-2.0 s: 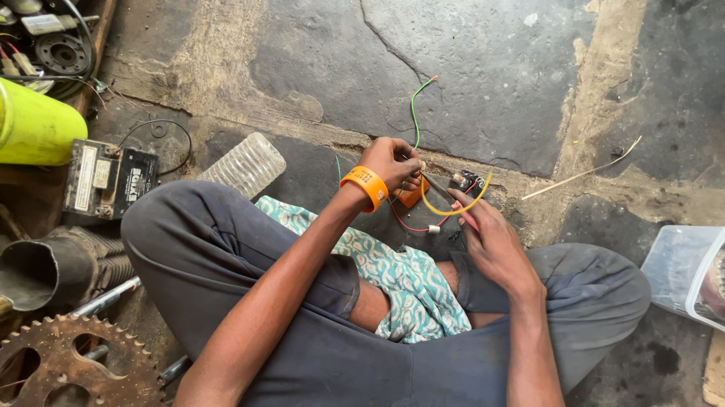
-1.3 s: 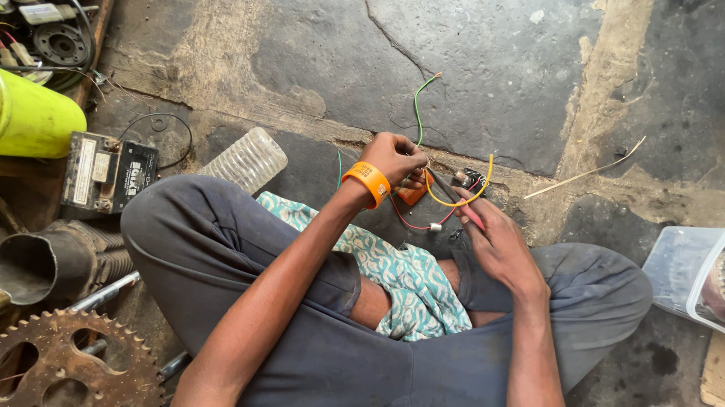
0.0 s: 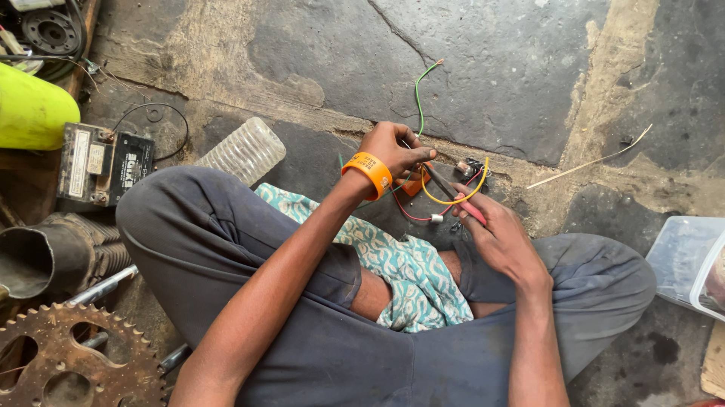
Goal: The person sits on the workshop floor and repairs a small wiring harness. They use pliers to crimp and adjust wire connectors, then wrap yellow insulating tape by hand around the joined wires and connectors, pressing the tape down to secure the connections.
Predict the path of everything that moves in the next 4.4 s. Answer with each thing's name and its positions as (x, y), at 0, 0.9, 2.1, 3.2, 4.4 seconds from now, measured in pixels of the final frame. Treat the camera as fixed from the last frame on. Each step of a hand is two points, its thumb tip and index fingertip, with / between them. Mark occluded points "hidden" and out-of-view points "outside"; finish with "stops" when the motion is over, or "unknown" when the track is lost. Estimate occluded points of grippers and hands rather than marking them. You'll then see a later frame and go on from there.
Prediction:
left hand: (432, 153)/(418, 156) (429, 155)/(428, 151) (425, 151)/(427, 153) (420, 172)/(433, 164) (419, 180)/(433, 167)
right hand: (464, 215)/(457, 183) (457, 212)/(460, 202) (439, 217)/(455, 214) (457, 212)/(455, 181) (446, 212)/(450, 192)

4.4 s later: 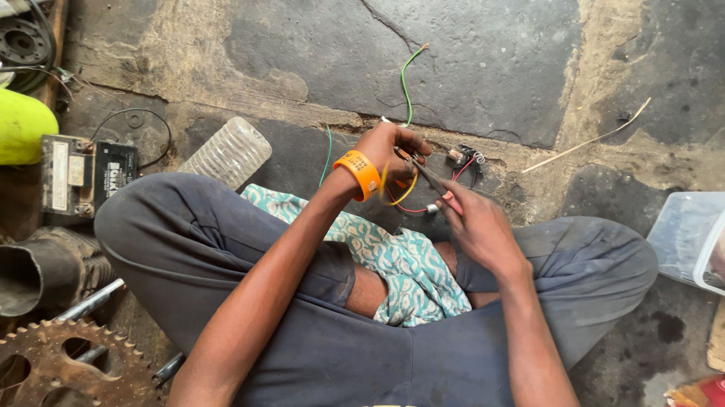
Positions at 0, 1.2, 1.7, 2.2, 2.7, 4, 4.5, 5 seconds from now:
small bulb connector with yellow and teal wires: (406, 156) (419, 154) (416, 154) (421, 153) (429, 153) (421, 154) (420, 154) (413, 146)
left hand: (411, 170)/(425, 156) (415, 169)/(438, 137) (415, 167)/(432, 138) (421, 164)/(434, 139) (428, 170)/(443, 142) (420, 170)/(435, 145) (420, 172)/(435, 148) (412, 164)/(429, 137)
right hand: (439, 202)/(442, 181) (441, 206)/(435, 206) (434, 203)/(435, 200) (427, 199)/(433, 207) (432, 200)/(426, 187) (426, 201)/(418, 194) (426, 204)/(416, 204) (429, 201)/(427, 190)

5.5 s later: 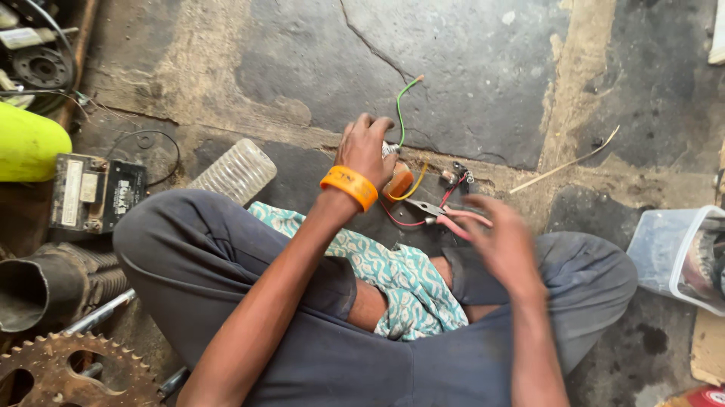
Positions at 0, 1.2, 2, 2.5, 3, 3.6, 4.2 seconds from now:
small bulb connector with yellow and teal wires: (398, 159) (437, 220) (438, 190) (425, 192) stops
left hand: (392, 156)/(391, 128) (470, 267)/(489, 253) (449, 194)/(431, 182) (409, 189)/(409, 183) (414, 200)/(415, 187) (418, 193)/(418, 181) (422, 195)/(423, 187)
right hand: (466, 217)/(471, 197) (572, 292)/(569, 274) (438, 212)/(428, 195) (447, 188)/(432, 185) (437, 197)/(432, 185) stops

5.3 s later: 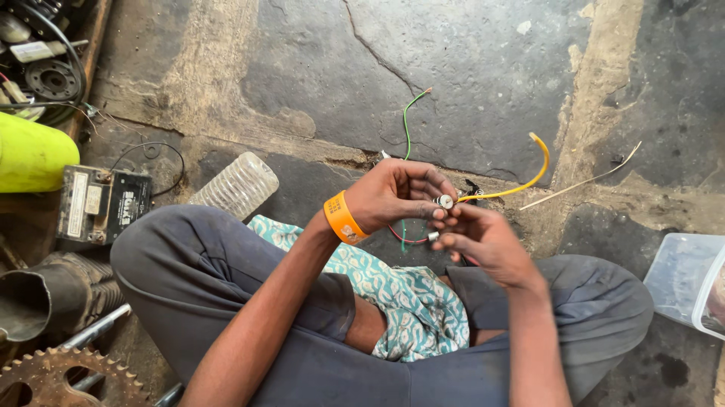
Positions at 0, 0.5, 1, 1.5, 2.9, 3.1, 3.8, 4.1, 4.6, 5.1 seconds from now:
small bulb connector with yellow and teal wires: (444, 202) (446, 200) (445, 194) (444, 209) (454, 217) (457, 214) (465, 221) stops
left hand: (441, 212)/(453, 199) (443, 208)/(459, 191) (435, 207)/(449, 191) (446, 217)/(452, 195) (459, 223)/(457, 211) (462, 222)/(457, 208) (455, 215)/(466, 215) (456, 218)/(463, 226) (455, 217)/(469, 222) (451, 217)/(463, 225)
right hand: (444, 239)/(442, 232) (420, 251)/(414, 254) (462, 220)/(451, 217) (459, 213)/(454, 204) (468, 219)/(465, 206) (471, 219)/(472, 207) (477, 225)/(475, 212) (474, 230)/(471, 216) stops

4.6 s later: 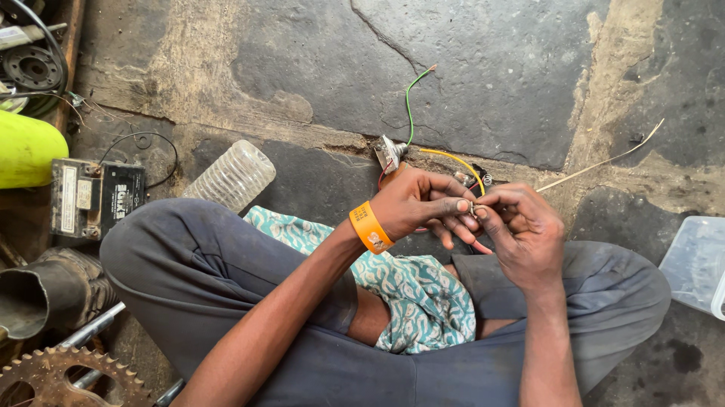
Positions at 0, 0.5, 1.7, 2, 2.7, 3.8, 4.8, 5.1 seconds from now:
small bulb connector with yellow and teal wires: (472, 208) (468, 209) (451, 172) (450, 163) (450, 171) (450, 184) stops
left hand: (463, 203)/(478, 208) (458, 203)/(471, 211) (443, 164)/(450, 159) (447, 167)/(446, 152) (448, 178)/(457, 159) (442, 197)/(456, 176) (443, 195)/(453, 167) (454, 206)/(469, 198)
right hand: (482, 210)/(485, 202) (478, 214)/(479, 202) (472, 194)/(474, 190) (453, 199)/(448, 194) (457, 206)/(443, 214) (446, 215)/(454, 184) (446, 212)/(432, 216) (456, 207)/(439, 211)

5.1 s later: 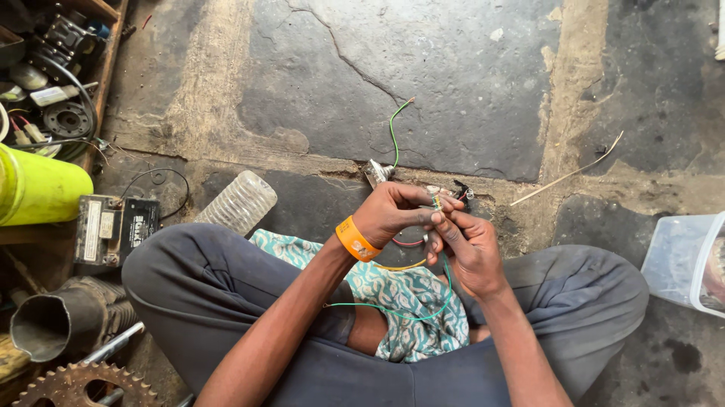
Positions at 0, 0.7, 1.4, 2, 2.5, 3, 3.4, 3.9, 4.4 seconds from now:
pliers with red handles: (431, 223) (431, 223) (431, 223) (431, 223) (426, 226) (440, 215) (449, 224) stops
small bulb connector with yellow and teal wires: (435, 199) (418, 171) (456, 242) (383, 141) (411, 170) (435, 196) (444, 236) (417, 242) (346, 239)
left hand: (438, 218)/(452, 212) (414, 184)/(420, 192) (449, 248)/(447, 262) (381, 154)/(384, 161) (408, 178)/(409, 178) (430, 200)/(429, 200) (439, 241)/(437, 237) (418, 240)/(412, 232) (331, 244)/(331, 240)
right hand: (443, 222)/(428, 227) (504, 186)/(493, 177) (456, 260)/(448, 239) (493, 195)/(490, 186) (440, 248)/(426, 231) (439, 231)/(433, 217) (462, 222)/(456, 208) (444, 230)/(442, 221) (442, 228)/(444, 220)

